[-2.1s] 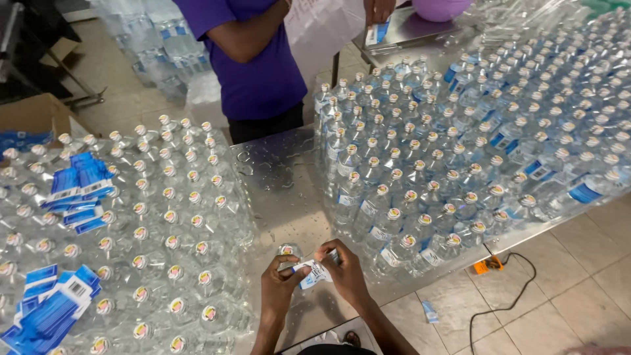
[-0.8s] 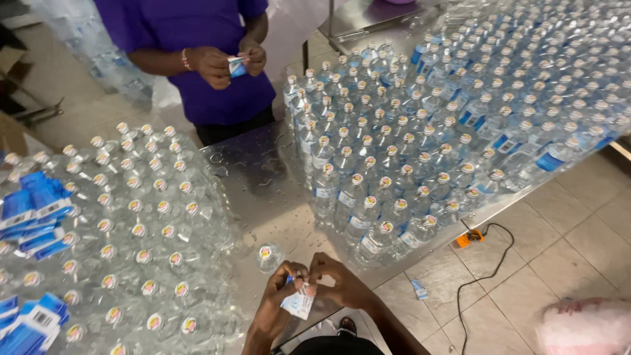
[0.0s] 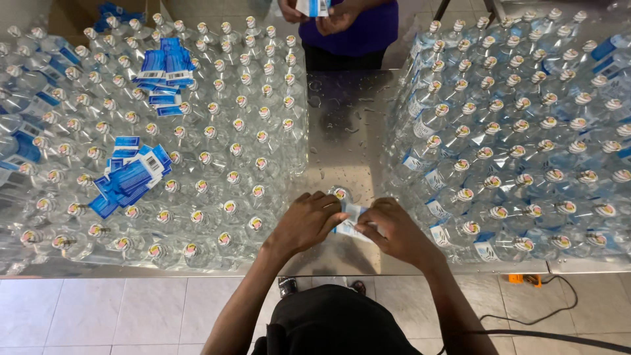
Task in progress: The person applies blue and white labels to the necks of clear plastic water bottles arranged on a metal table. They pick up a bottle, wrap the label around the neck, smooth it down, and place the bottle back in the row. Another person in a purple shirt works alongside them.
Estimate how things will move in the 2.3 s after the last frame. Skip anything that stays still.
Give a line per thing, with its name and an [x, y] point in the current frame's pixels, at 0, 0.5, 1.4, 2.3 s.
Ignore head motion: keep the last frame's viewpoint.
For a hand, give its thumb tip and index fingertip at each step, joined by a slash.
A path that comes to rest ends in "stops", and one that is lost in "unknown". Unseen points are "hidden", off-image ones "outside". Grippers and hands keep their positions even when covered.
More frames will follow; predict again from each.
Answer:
blue and white sleeve label: [352, 223] [341, 191] [340, 205] [337, 210]
left hand: [347, 215]/[336, 217] [341, 190]/[331, 194] [333, 200]/[333, 183] [323, 207]/[322, 201]
right hand: [357, 230]/[361, 225] [341, 213]/[349, 208] [355, 204]/[353, 188] [349, 214]/[354, 194]

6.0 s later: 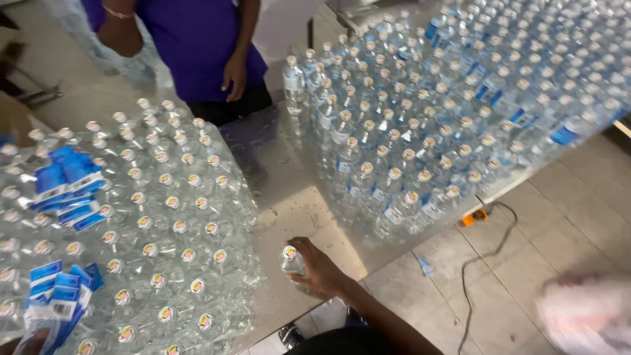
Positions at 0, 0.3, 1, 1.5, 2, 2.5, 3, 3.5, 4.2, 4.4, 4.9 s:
blue and white sleeve label: hidden [76, 297] [325, 250] [341, 253] [318, 279] [299, 285] [312, 298] [345, 289] [300, 241] [292, 247] [290, 247]
right hand: [288, 276]/[286, 243] [291, 275]/[292, 237] [326, 228]/[336, 236] [346, 222]/[355, 240] [327, 252]/[326, 257] [307, 289]/[308, 277] [324, 287]/[328, 290] [356, 260]/[359, 266] [314, 260]/[312, 255] [309, 260]/[308, 255] [306, 251]/[306, 249]

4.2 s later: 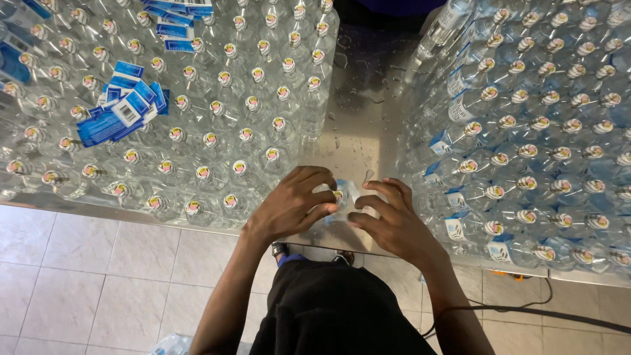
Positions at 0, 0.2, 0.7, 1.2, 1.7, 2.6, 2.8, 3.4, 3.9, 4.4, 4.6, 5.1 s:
clear plastic water bottle: [337, 197] [337, 197] [337, 197] [331, 199] [333, 198] [333, 198] [332, 198] [331, 198] [331, 199] [328, 202] [336, 203] [442, 215]
blue and white sleeve label: [350, 200] [338, 199] [334, 196] [328, 197] [333, 197] [333, 198] [330, 200] [330, 202] [330, 204] [326, 205] [331, 208] [436, 215]
left hand: [339, 207]/[328, 202] [336, 196]/[322, 193] [334, 189]/[327, 193] [323, 201]/[326, 182] [322, 195]/[326, 168] [323, 188]/[329, 182] [319, 188]/[326, 179] [311, 188]/[325, 177] [317, 208]/[311, 197] [310, 198]/[310, 199] [321, 197]/[319, 197] [422, 202]/[420, 199]
right hand: [352, 225]/[352, 220] [346, 221]/[347, 215] [347, 210]/[347, 207] [335, 218]/[336, 213] [350, 203]/[348, 195] [346, 190]/[333, 178] [346, 190]/[336, 176] [347, 206]/[346, 185] [349, 206]/[346, 186] [348, 195]/[348, 175] [332, 202]/[340, 183] [442, 208]/[453, 198]

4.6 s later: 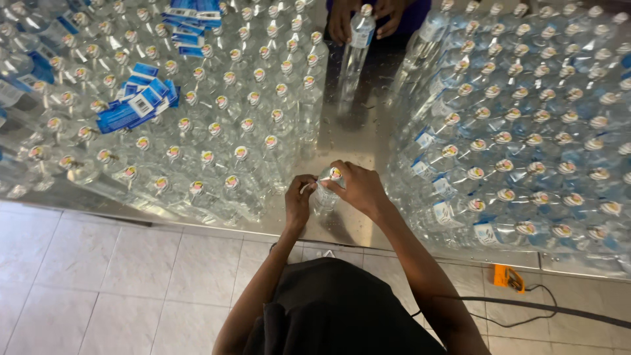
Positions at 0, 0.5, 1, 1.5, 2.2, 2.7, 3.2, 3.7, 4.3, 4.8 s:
clear plastic water bottle: [330, 184] [431, 197] [433, 190] stops
blue and white sleeve label: [326, 190] [425, 198] hidden hidden hidden hidden hidden hidden hidden hidden
clear plastic water bottle: [273, 150] [273, 150] [273, 150] [277, 158] [332, 186] [348, 191] stops
blue and white sleeve label: hidden hidden hidden [102, 118] [92, 109] [326, 175] [356, 198] [383, 219] [341, 212] [346, 226]
left hand: [317, 181]/[316, 182] [412, 187]/[411, 185] [284, 206]/[292, 206] [86, 142]/[95, 115] [88, 117]/[82, 124] [309, 166]/[311, 159] [359, 179]/[368, 200] [380, 208]/[378, 198] [351, 204]/[353, 204] [341, 228]/[343, 230]
right hand: [326, 182]/[334, 166] [429, 188]/[439, 180] [370, 184]/[382, 166] [257, 174]/[284, 146] [309, 196]/[344, 178] [350, 168]/[356, 152] [357, 185]/[361, 203] [406, 188]/[406, 211] [351, 218]/[356, 211] [361, 229]/[358, 229]

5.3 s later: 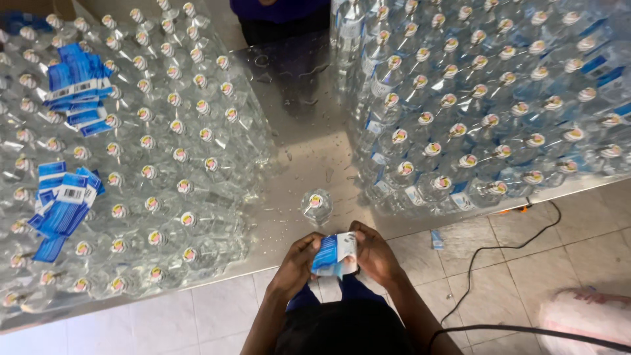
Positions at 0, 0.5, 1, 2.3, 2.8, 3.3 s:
blue and white sleeve label: [334, 254] [331, 221] [311, 202] [315, 202] [315, 204] [317, 208]
left hand: [320, 238]/[328, 246] [323, 222]/[313, 224] [312, 194]/[308, 187] [304, 206]/[300, 186] [303, 210]/[298, 187] [310, 217]/[301, 209]
right hand: [355, 231]/[351, 237] [343, 238]/[341, 232] [320, 217]/[321, 212] [327, 195]/[319, 181] [333, 196]/[323, 180] [335, 201]/[329, 184]

